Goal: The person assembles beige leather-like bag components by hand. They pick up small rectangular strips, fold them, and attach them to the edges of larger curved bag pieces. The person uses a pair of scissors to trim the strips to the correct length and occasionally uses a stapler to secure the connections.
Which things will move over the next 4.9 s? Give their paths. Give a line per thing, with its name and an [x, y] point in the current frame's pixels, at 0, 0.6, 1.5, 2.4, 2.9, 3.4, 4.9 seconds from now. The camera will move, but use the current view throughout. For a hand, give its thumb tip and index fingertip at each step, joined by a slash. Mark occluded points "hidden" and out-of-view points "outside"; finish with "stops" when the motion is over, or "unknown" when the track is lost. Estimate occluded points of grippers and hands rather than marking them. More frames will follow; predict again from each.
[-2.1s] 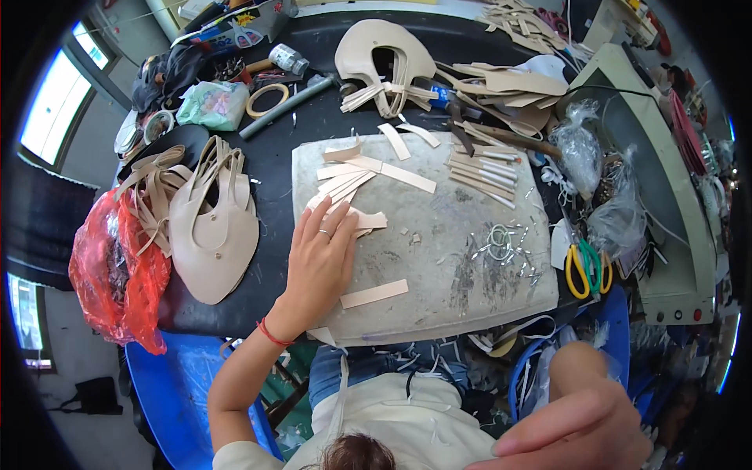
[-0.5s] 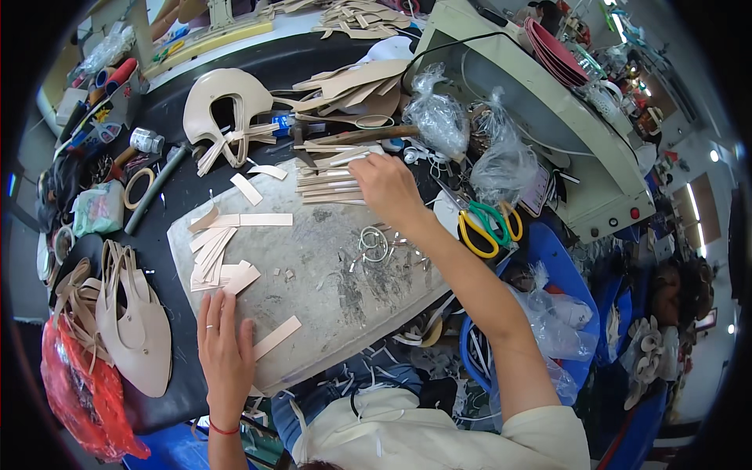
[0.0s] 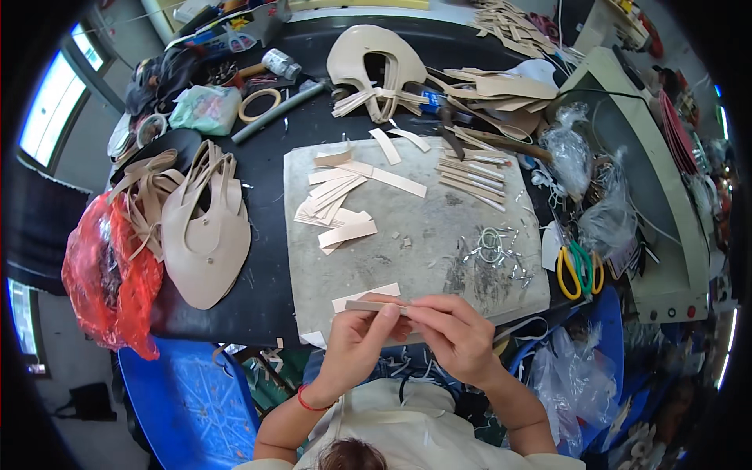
curved beige leather piece with a stud: [206, 235] [206, 235] [206, 235] [206, 235] [206, 235] [187, 233] [309, 311]
narrow folded beige strip: [376, 307] [392, 323] [380, 312] [386, 300] [381, 297] hidden hidden
left hand: [394, 312]/[403, 305] [402, 329]/[402, 324] [378, 309]/[385, 310] [388, 302]/[397, 299] [378, 298]/[388, 294] [240, 198]/[228, 193] [305, 329]/[305, 315]
right hand: [418, 322]/[411, 309] [420, 331]/[414, 317] [513, 269]/[513, 262] [429, 333]/[430, 310] [426, 338]/[434, 319] [419, 309]/[415, 297] [339, 337]/[336, 328]

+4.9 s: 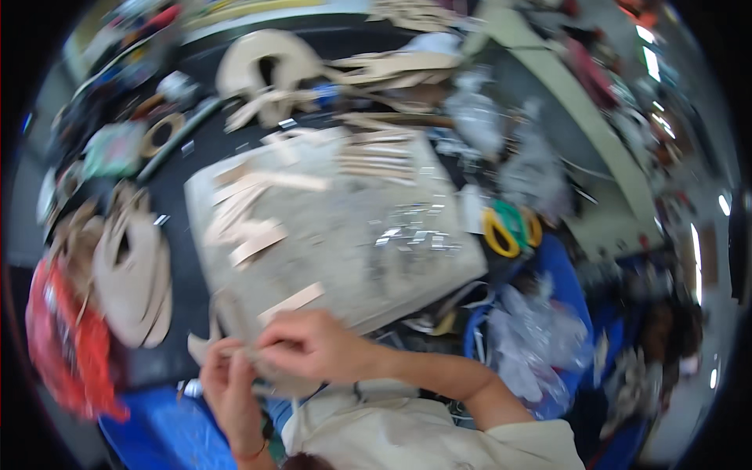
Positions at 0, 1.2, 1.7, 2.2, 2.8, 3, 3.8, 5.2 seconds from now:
curved beige leather piece with a stud: [241, 335] [237, 352] [231, 353] [229, 358] [242, 337] [239, 341] [300, 334] [300, 340]
narrow folded beige strip: hidden [288, 353] [281, 351] [282, 357] hidden hidden [321, 322] [281, 332]
left hand: [239, 353]/[237, 340] [269, 365]/[269, 352] [267, 363]/[270, 350] [281, 368]/[278, 354] [266, 341]/[265, 331] [256, 353]/[262, 338] [300, 342]/[292, 315] [283, 340]/[274, 314]
right hand: [270, 354]/[265, 346] [296, 357]/[298, 343] [298, 349]/[299, 340] [301, 354]/[297, 345] [282, 379]/[288, 342] [278, 405]/[284, 344] [396, 276]/[392, 258] [512, 232]/[517, 204]

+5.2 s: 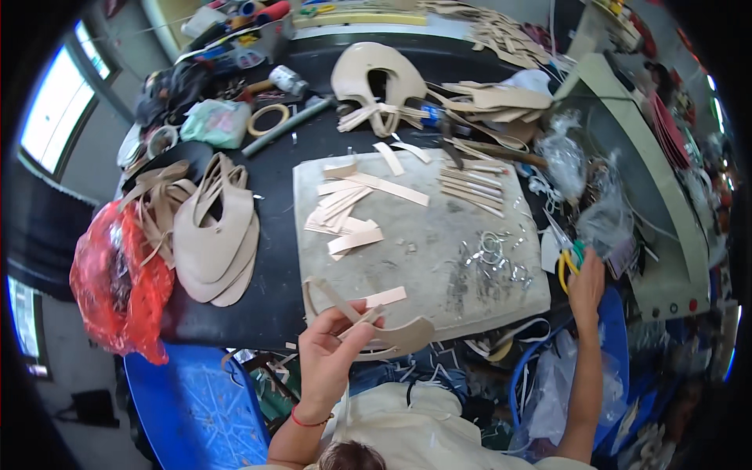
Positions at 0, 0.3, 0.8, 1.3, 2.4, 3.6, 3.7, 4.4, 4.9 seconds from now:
curved beige leather piece with a stud: [378, 331] [376, 333] [366, 325] [369, 332] [306, 332] [251, 348] [220, 299] [220, 262] [220, 262]
scissors with yellow and green handles: [569, 255] [491, 372] [432, 368] [562, 276] [559, 259] stops
narrow folded beige strip: [364, 320] [361, 321] [373, 332] [377, 332] [386, 299] [297, 353] [298, 333] [277, 320] [277, 320]
narrow folded beige strip: hidden hidden hidden hidden hidden hidden hidden [461, 182] [376, 317]
left hand: [365, 327]/[361, 303] [367, 326]/[364, 304] [381, 339]/[378, 315] [376, 342]/[374, 311] [372, 306]/[361, 291] [285, 363]/[268, 341] [270, 341]/[262, 312] [337, 333]/[345, 311] [393, 329]/[397, 323]
right hand: [580, 275]/[589, 248] [474, 366]/[501, 325] [409, 395]/[425, 344] [561, 281]/[570, 258] [412, 293]/[410, 288] [411, 321]/[411, 308] [467, 272]/[468, 262] [470, 191]/[471, 185] [411, 327]/[411, 316]

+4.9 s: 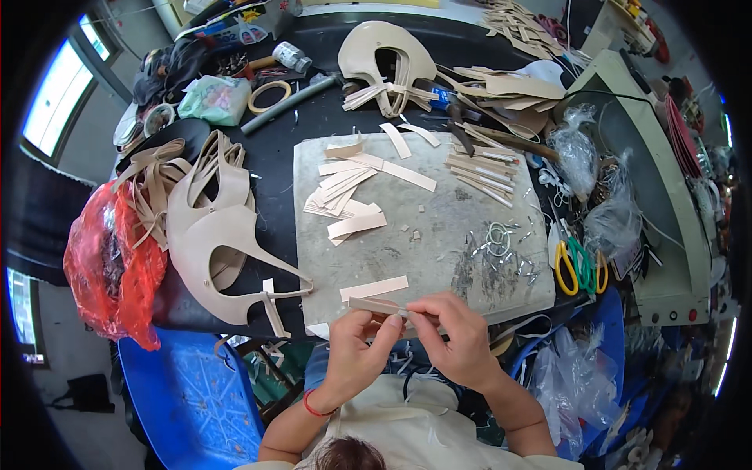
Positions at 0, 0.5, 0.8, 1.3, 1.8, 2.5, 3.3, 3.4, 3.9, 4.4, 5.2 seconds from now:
curved beige leather piece with a stud: [211, 241] [211, 241] [211, 241] [211, 241] [211, 241] [211, 241] [257, 250] [257, 249] [263, 252] [270, 252] [270, 249]
narrow folded beige strip: [273, 308] [273, 308] [273, 308] [273, 308] [273, 308] [273, 308] [271, 331] [272, 331] [281, 327] [275, 334] hidden
narrow folded beige strip: [378, 307] [380, 326] [337, 296] [371, 306] [376, 299] [361, 292] [319, 335] [315, 335] [311, 340] [331, 335] [323, 327]
left hand: [396, 319]/[400, 313] [392, 331]/[393, 327] [330, 296]/[344, 292] [368, 309]/[378, 301] [372, 302]/[384, 292] [361, 304]/[358, 293] [308, 353]/[295, 328] [308, 353]/[297, 327] [295, 344]/[294, 325] [307, 349]/[311, 331] [309, 336]/[312, 330]
right hand: [415, 319]/[416, 308] [407, 329]/[407, 317] [440, 351]/[434, 342] [516, 264]/[520, 264] [428, 324]/[427, 311] [396, 310]/[389, 287] [333, 334]/[330, 323] [327, 336]/[324, 324] [320, 340]/[315, 335] [321, 346]/[318, 331] [340, 357]/[336, 331]

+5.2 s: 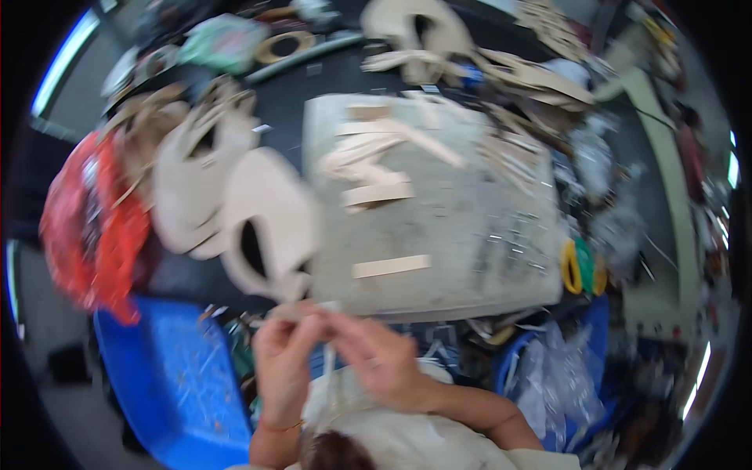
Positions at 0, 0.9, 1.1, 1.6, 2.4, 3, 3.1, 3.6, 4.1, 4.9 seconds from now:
curved beige leather piece with a stud: [268, 215] [290, 217] [299, 217] [295, 219] [280, 210] [283, 205] [285, 207] [287, 214] [289, 212] [329, 189]
scissors with yellow and green handles: [573, 258] [498, 343] [423, 350] [423, 351] [580, 259] stops
narrow folded beige strip: hidden hidden hidden hidden hidden [298, 288] [299, 290] [304, 300] [295, 303] [305, 312]
narrow folded beige strip: [328, 309] [321, 310] [328, 312] [329, 319] [335, 295] [357, 298] [339, 303] [345, 311] [354, 317] [414, 278]
left hand: [312, 320]/[315, 312] [316, 328]/[314, 320] [318, 331]/[318, 323] [321, 336]/[320, 325] [322, 309]/[324, 303] [340, 328]/[323, 280] [337, 326]/[319, 282] [309, 315]/[317, 293] [328, 326]/[335, 307] [380, 298]/[380, 290]
right hand: [345, 344]/[342, 314] [481, 345]/[504, 292] [412, 386]/[399, 326] [406, 383]/[396, 329] [388, 330]/[396, 305] [381, 297]/[372, 287] [364, 302]/[354, 290] [343, 318]/[337, 308] [353, 325]/[355, 311] [440, 273]/[434, 259]

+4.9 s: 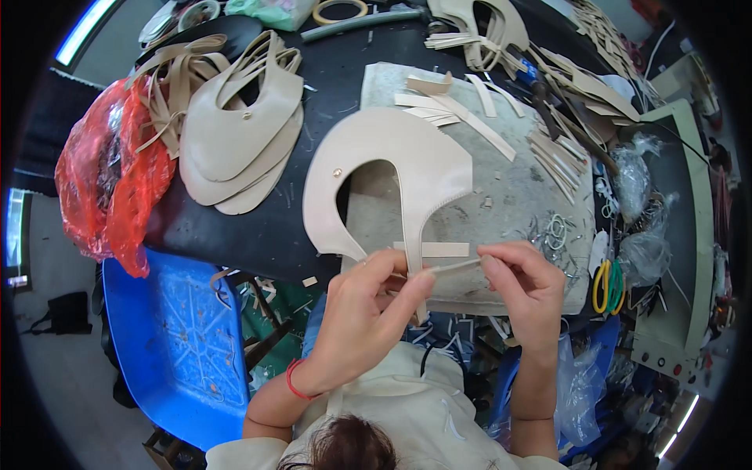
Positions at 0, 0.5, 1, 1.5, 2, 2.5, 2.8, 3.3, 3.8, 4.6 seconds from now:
curved beige leather piece with a stud: [385, 159] [380, 151] [402, 166] outside [481, 9] stops
narrow folded beige strip: [454, 267] [436, 253] [420, 279] [544, 88] [503, 61] stops
narrow folded beige strip: hidden hidden hidden hidden [563, 179] [563, 179] [563, 179] [552, 164] [456, 260] [417, 238]
flat rectangular beige strip: hidden hidden [495, 213] [580, 158] [550, 199] [521, 186] [502, 195] stops
left hand: [422, 282]/[421, 273] [418, 248]/[409, 232] [393, 291]/[387, 259] [525, 85]/[526, 59] [482, 103]/[491, 82] [456, 230]/[467, 204] [461, 224]/[468, 193] [443, 277]/[452, 240] [454, 275]/[458, 270] [394, 242]/[405, 240]
right hand: [484, 266]/[480, 251] [468, 254]/[474, 250] [422, 291]/[422, 251] [584, 214]/[584, 204] [561, 211]/[567, 197] [541, 202]/[544, 193] [520, 206]/[526, 195] [561, 188]/[560, 181] [476, 284]/[484, 268] [492, 353]/[485, 335]

